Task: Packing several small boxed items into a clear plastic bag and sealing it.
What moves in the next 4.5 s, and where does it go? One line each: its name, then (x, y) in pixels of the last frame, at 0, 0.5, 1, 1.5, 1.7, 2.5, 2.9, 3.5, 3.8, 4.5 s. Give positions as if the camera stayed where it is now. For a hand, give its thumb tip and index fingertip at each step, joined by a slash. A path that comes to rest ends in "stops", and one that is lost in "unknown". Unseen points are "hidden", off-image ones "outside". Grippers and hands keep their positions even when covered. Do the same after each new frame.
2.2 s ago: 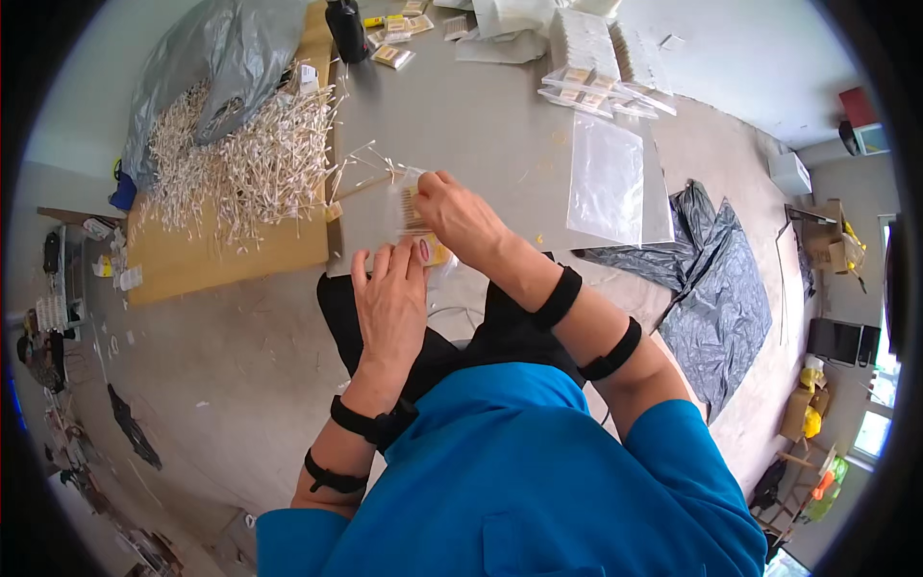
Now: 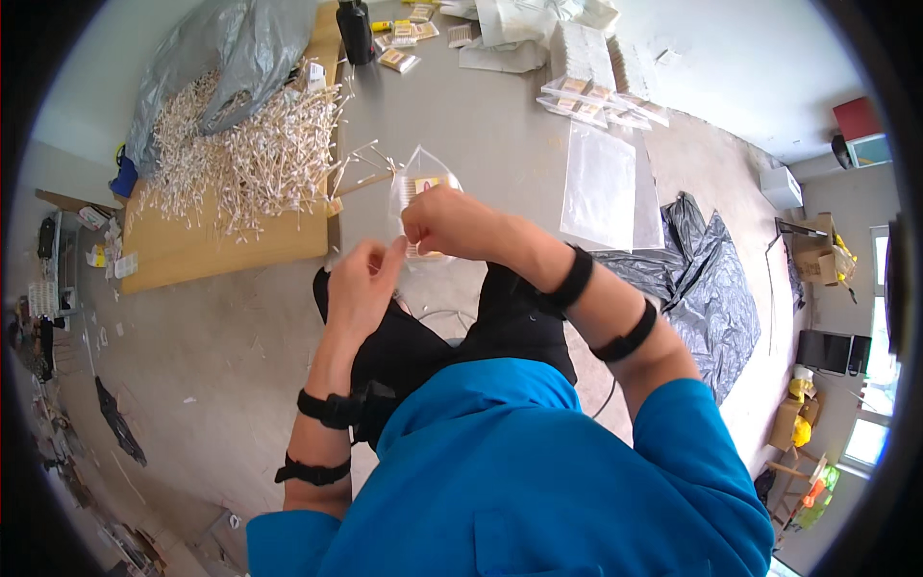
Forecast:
clear plastic bag of cotton swab packs: (428, 205) (423, 215) (421, 214) (427, 217) (427, 217) (451, 233) (435, 236) (431, 226) (435, 228) (442, 228)
left hand: (406, 247)/(398, 274) (396, 227)/(384, 217) (392, 224)/(386, 228) (398, 230)/(388, 218) (434, 261)/(413, 241) (404, 234)/(400, 228) (388, 209)/(384, 207) (441, 246)/(428, 208) (422, 243)/(421, 210) (422, 243)/(415, 228)
right hand: (424, 241)/(419, 232) (438, 235)/(465, 203) (434, 242)/(456, 200) (460, 147)/(431, 120) (437, 159)/(402, 152) (505, 199)/(497, 191) (489, 243)/(461, 206) (439, 242)/(449, 229) (449, 239)/(462, 223) (464, 230)/(468, 221)

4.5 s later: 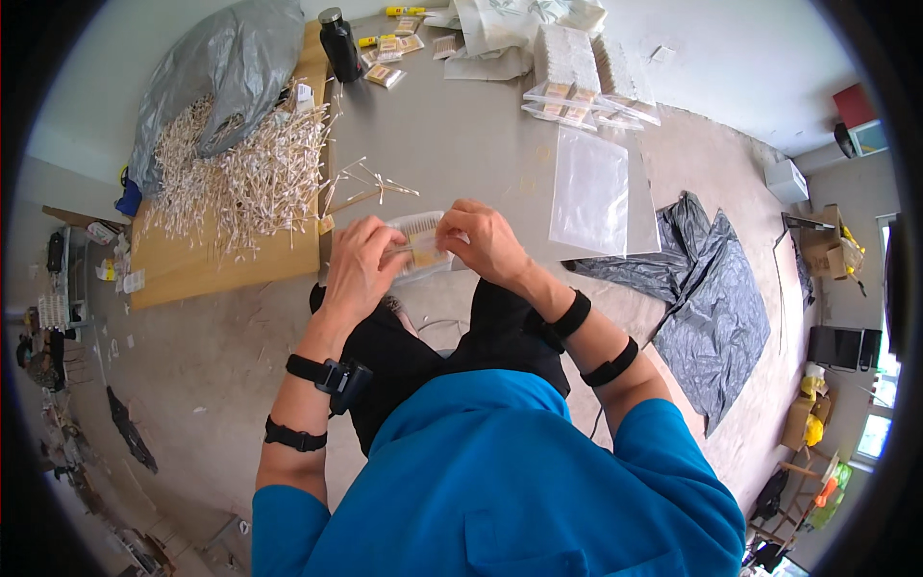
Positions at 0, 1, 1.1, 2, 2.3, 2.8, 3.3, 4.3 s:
left hand: (403, 260)/(395, 246) (423, 246)/(416, 233) (423, 245)/(417, 233) (430, 241)/(426, 232) (430, 242)/(423, 235) (420, 240)/(414, 239) (422, 245)/(417, 241) (396, 252)/(391, 246)
right hand: (444, 245)/(447, 236) (456, 228)/(457, 221) (457, 227)/(458, 221) (466, 225)/(462, 222) (463, 230)/(463, 225) (458, 232)/(459, 224) (447, 241)/(450, 238) (425, 243)/(429, 236)

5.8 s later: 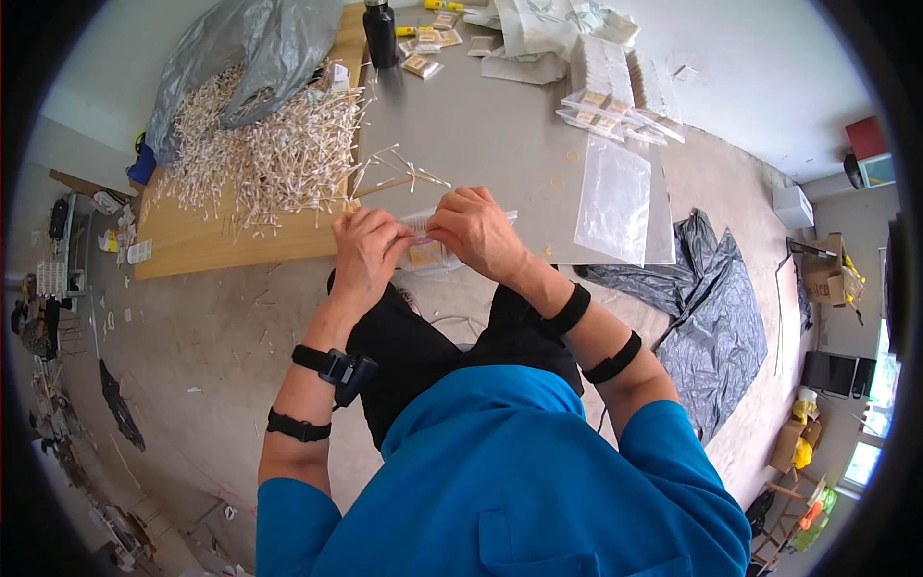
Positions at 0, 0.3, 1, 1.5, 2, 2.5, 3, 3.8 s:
left hand: (412, 242)/(409, 238) (394, 245)/(388, 237) (380, 251)/(381, 242) (381, 249)/(379, 244) (378, 251)/(376, 246) (415, 246)/(412, 234) (421, 242)/(417, 237) (431, 236)/(427, 234)
right hand: (434, 238)/(439, 233) (438, 236)/(442, 227) (404, 247)/(406, 240) (407, 245)/(410, 240) (428, 240)/(435, 234) (460, 232)/(465, 228) stops

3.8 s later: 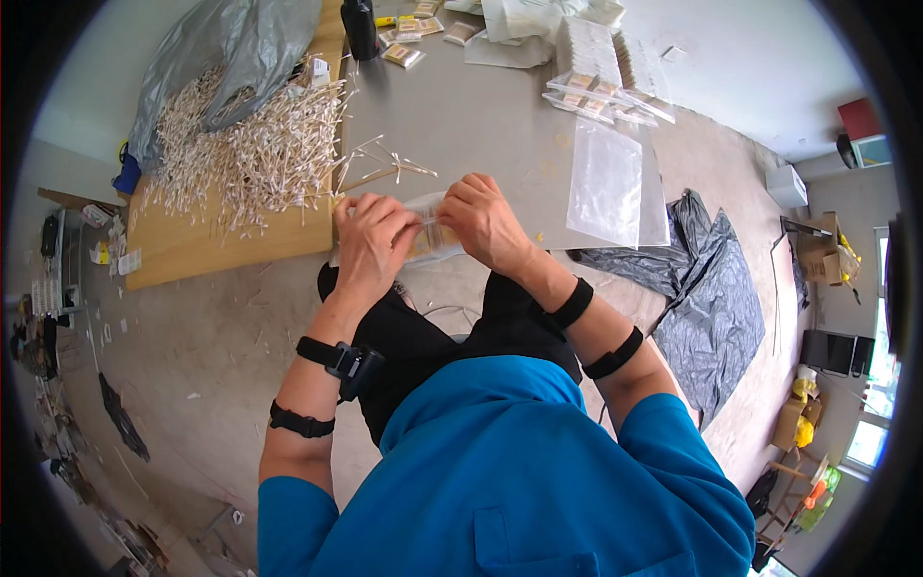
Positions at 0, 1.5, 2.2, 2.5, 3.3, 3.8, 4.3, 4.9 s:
left hand: (417, 227)/(413, 226) (393, 232)/(391, 230) (396, 233)/(391, 230) (396, 235)/(393, 229) (373, 238)/(369, 235) (370, 236)/(366, 234) (365, 233)/(362, 230) (418, 237)/(412, 201)
right hand: (443, 223)/(447, 219) (421, 230)/(424, 224) (411, 235)/(416, 224) (412, 235)/(417, 223) (395, 236)/(400, 228) (403, 234)/(408, 228) (470, 217)/(476, 209) (483, 208)/(489, 202)

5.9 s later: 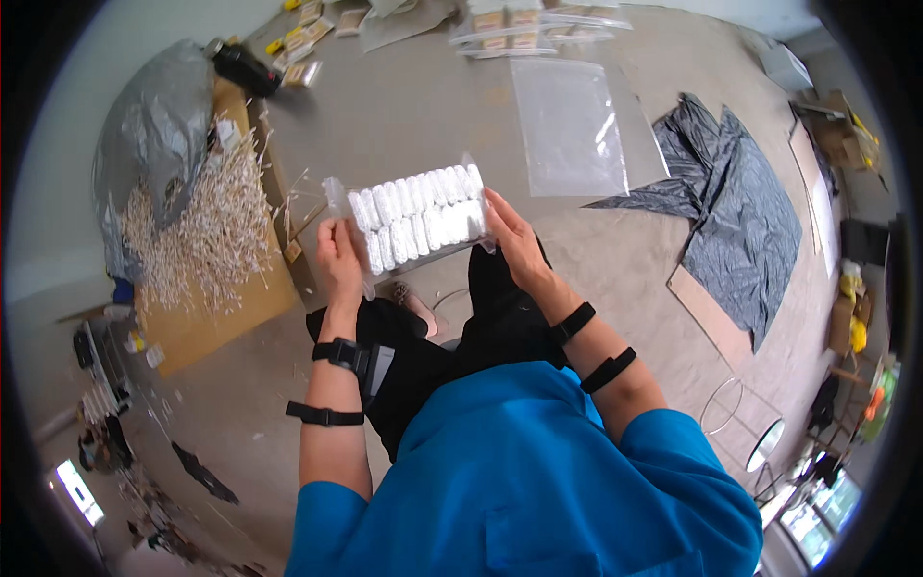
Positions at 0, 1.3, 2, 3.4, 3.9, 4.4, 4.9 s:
clear plastic bag of cotton swab packs: (417, 215) (421, 228) (420, 231) (427, 230) (422, 233) stops
left hand: (340, 221)/(347, 221) (360, 242)/(361, 240) (361, 245)/(360, 237) (361, 245)/(358, 233) (359, 246)/(357, 236) (358, 247)/(355, 239) (367, 252)/(355, 239)
right hand: (493, 209)/(486, 192) (373, 290)/(374, 228) (501, 180)/(492, 168) unknown

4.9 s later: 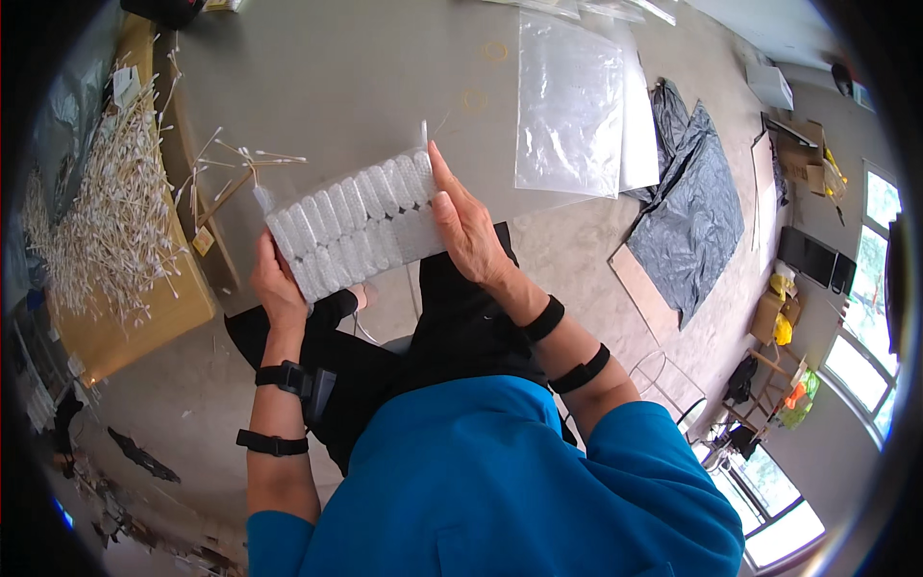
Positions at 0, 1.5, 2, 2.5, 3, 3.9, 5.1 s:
clear plastic bag of cotton swab packs: (359, 222) (363, 222) (364, 221) (367, 220) (368, 221) (368, 216) (364, 198)
left hand: (293, 241)/(276, 223) (284, 236)/(291, 235) (285, 233)/(293, 231) (288, 233)/(295, 230) (289, 233)/(296, 230) (291, 227)/(297, 229) (264, 218)/(267, 211)
right hand: (437, 195)/(438, 148) (398, 294)/(379, 240) (399, 276)/(381, 227) (397, 262)/(379, 215) (399, 265)/(379, 215) (452, 177)/(441, 144) (487, 166)/(479, 155)

